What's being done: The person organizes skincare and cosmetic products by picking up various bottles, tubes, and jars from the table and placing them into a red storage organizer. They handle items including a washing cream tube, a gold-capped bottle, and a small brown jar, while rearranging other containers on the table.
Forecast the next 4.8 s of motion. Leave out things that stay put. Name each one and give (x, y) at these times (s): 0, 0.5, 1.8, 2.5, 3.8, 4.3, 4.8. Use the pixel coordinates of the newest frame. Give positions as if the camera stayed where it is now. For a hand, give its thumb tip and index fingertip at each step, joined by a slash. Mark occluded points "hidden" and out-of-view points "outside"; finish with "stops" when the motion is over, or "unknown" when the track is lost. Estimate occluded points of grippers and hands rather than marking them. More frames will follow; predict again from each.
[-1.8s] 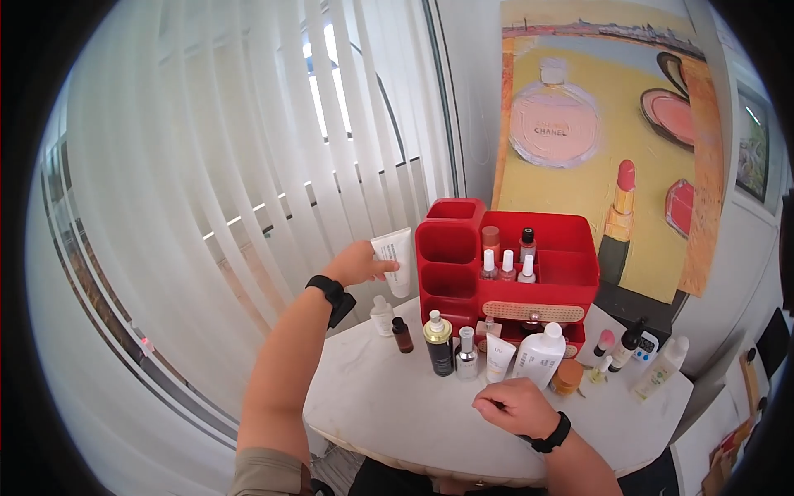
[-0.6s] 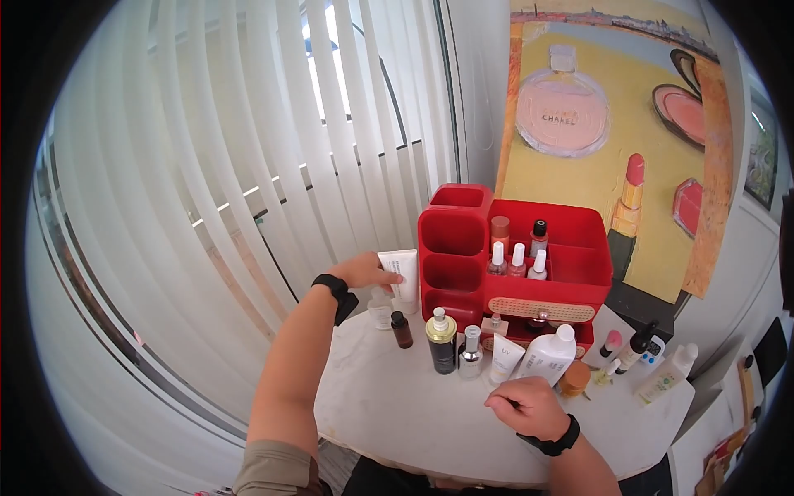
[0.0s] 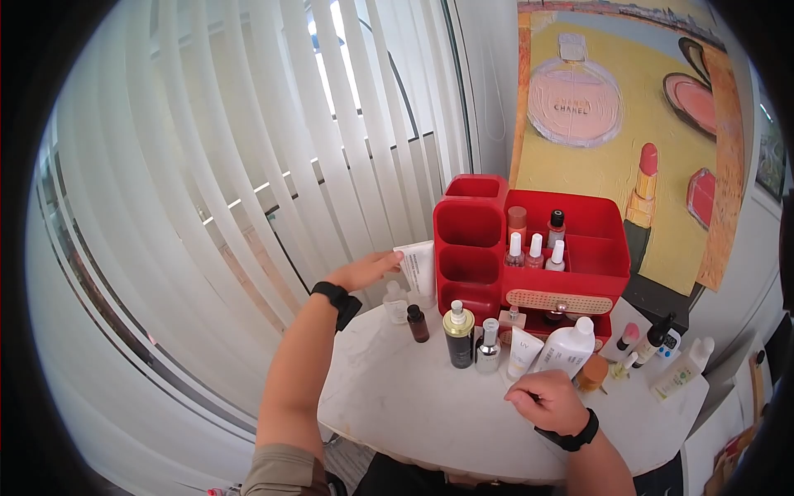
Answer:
small clear bottle with white label: (396, 304) (396, 304) (383, 294) (379, 301) (391, 312) (395, 315) (404, 318)
left hand: (402, 259)/(405, 264) (375, 284)/(389, 289) (382, 293)/(385, 285) (381, 303)/(386, 288) (387, 319)/(393, 304) (394, 324)/(400, 307) (406, 328)/(406, 310)

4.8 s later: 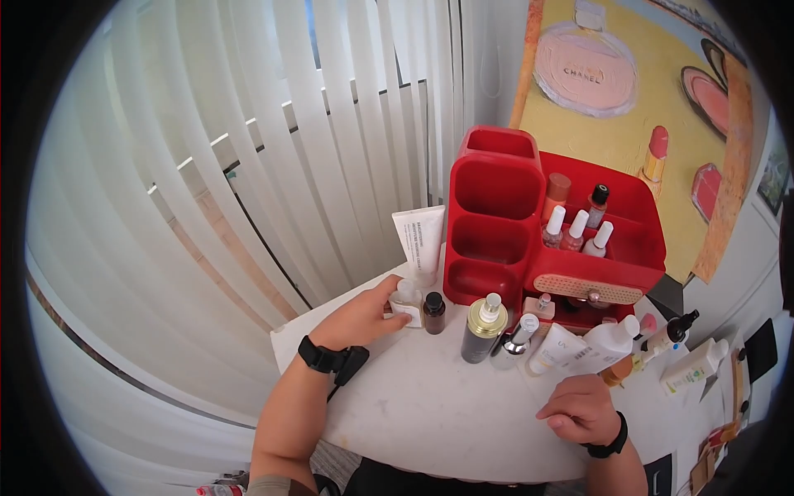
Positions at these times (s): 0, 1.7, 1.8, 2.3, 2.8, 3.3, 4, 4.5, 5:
small amber bottle with black cap: (433, 314) (433, 314) (433, 314) (433, 314) (433, 314) (448, 322) (448, 326) (448, 333) (468, 423)
left hand: (409, 317)/(406, 292) (415, 322)/(419, 301) (415, 324)/(420, 301) (415, 324)/(420, 300) (407, 329)/(416, 300) (436, 318)/(440, 297) (438, 327)/(436, 315) (432, 330)/(432, 313) (457, 417)/(453, 388)

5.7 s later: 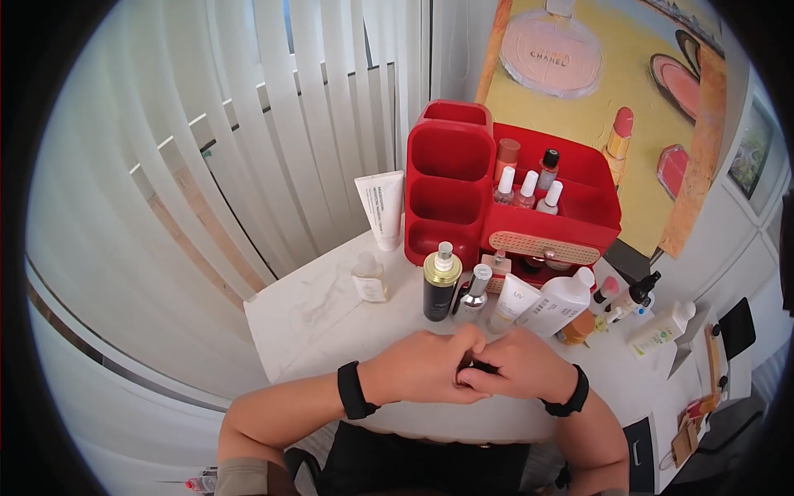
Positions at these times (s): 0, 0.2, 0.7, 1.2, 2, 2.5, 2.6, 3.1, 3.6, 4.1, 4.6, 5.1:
small amber bottle with black cap: (471, 365) (472, 367) (462, 367) (462, 364) (460, 369) (460, 374) (461, 372) (462, 367) (463, 372) (462, 372) (460, 364) (460, 352)
left hand: (480, 392)/(471, 347) (476, 390)/(468, 351) (455, 389)/(461, 360) (453, 378)/(454, 363) (454, 379)/(470, 356) (464, 382)/(474, 361) (463, 381)/(473, 360) (460, 379)/(471, 358) (462, 381)/(473, 361) (461, 383)/(472, 360) (461, 372)/(472, 353) (462, 352)/(469, 347)
right hand: (462, 378)/(474, 368) (470, 377)/(482, 367) (478, 369)/(488, 356) (471, 371)/(485, 350) (467, 365)/(501, 359) (471, 366)/(495, 361) (472, 368)/(496, 360) (469, 368)/(498, 357) (475, 370)/(498, 361) (476, 373)/(499, 361) (486, 356)/(495, 352) (487, 347)/(489, 323)

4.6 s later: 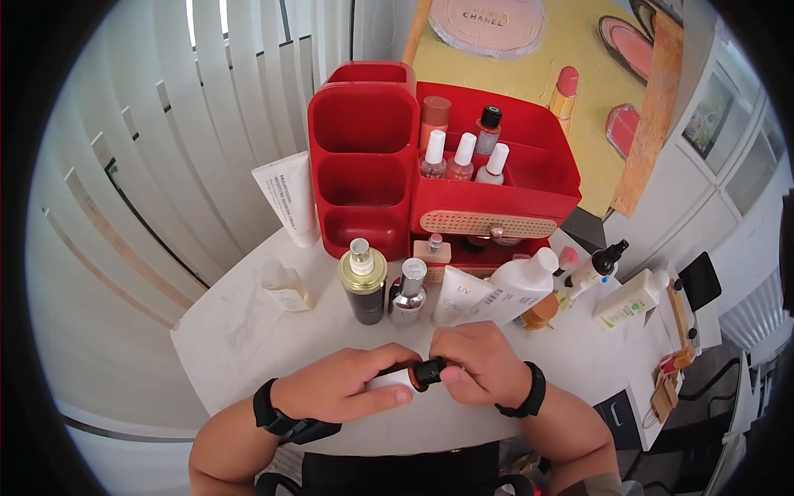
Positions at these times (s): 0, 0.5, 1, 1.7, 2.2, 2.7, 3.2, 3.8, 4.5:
small amber bottle with black cap: (407, 378) (403, 364) (400, 357) (400, 367) (399, 363) (402, 376) (405, 379) (401, 383) (404, 399)
left hand: (407, 396)/(417, 368) (404, 374)/(413, 360) (403, 384)/(410, 340) (408, 397)/(410, 360) (409, 390)/(411, 359) (412, 403)/(413, 377) (407, 404)/(411, 383) (415, 407)/(416, 384) (414, 412)/(417, 393)
right hand: (434, 373)/(445, 364) (434, 361)/(432, 333) (422, 367)/(417, 332) (423, 364)/(412, 339) (418, 365)/(420, 338) (421, 383)/(434, 358) (424, 385)/(438, 363) (420, 389)/(442, 368) (424, 390)/(442, 371)

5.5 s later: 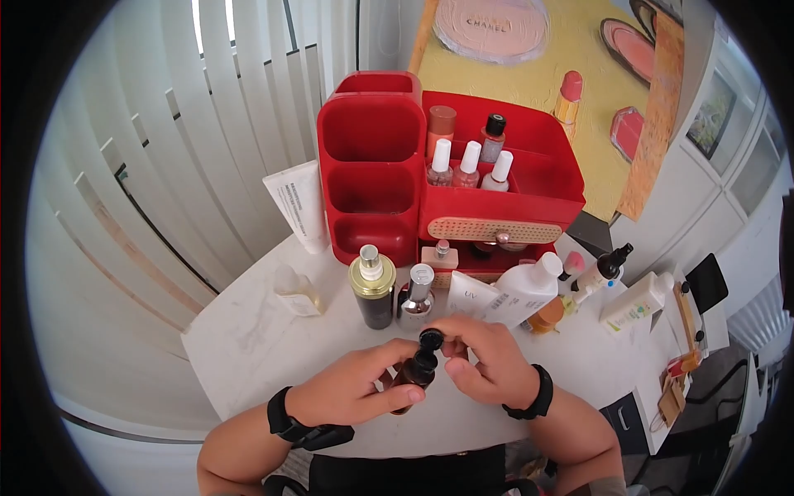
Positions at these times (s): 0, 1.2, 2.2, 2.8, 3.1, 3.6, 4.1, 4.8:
small amber bottle with black cap: (416, 374) (402, 383) (402, 382) (400, 383) (399, 378) (410, 392) (411, 398) (410, 406)
left hand: (420, 396)/(427, 360) (407, 377)/(406, 319) (405, 379)/(407, 320) (404, 378)/(399, 320) (404, 371)/(397, 314) (414, 408)/(408, 363) (417, 416)/(411, 374) (405, 398)/(413, 373)
right hand: (440, 366)/(430, 329) (413, 421)/(401, 355) (413, 420)/(398, 364) (412, 422)/(399, 355) (410, 422)/(398, 350) (424, 386)/(422, 350) (425, 386)/(422, 365) (428, 408)/(424, 385)

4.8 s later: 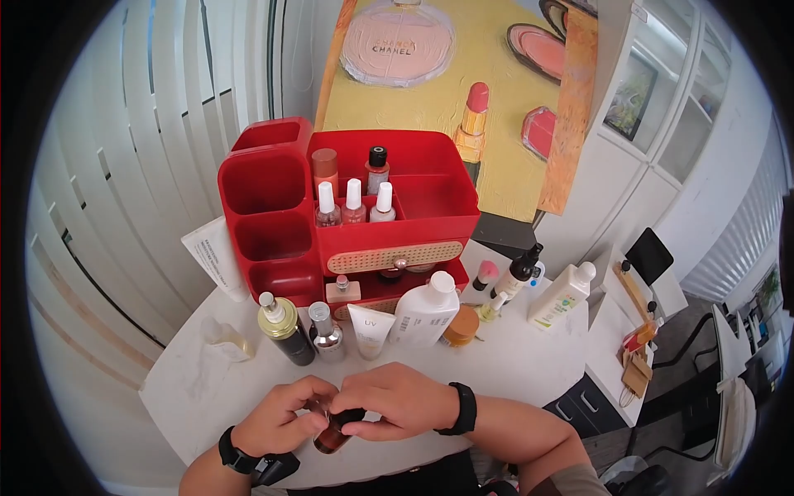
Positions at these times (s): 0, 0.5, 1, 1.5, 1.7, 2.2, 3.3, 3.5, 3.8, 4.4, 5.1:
small amber bottle with black cap: (337, 430) (433, 427) (508, 327) (486, 320) (488, 318) (491, 323) (521, 318) (521, 318) (521, 319) (529, 329) (529, 329)
left hand: (327, 424)/(334, 400) (325, 411)/(339, 407) (332, 415)/(340, 413) stops
right hand: (348, 430)/(337, 410) (445, 409)/(444, 391) (519, 323)/(520, 310) (496, 313)/(495, 298) (496, 312)/(499, 294) (522, 311)/(518, 289) (534, 309)/(536, 300) (533, 308)/(536, 299) (534, 309)/(538, 298) (443, 333)/(461, 280) (425, 344)/(445, 308)

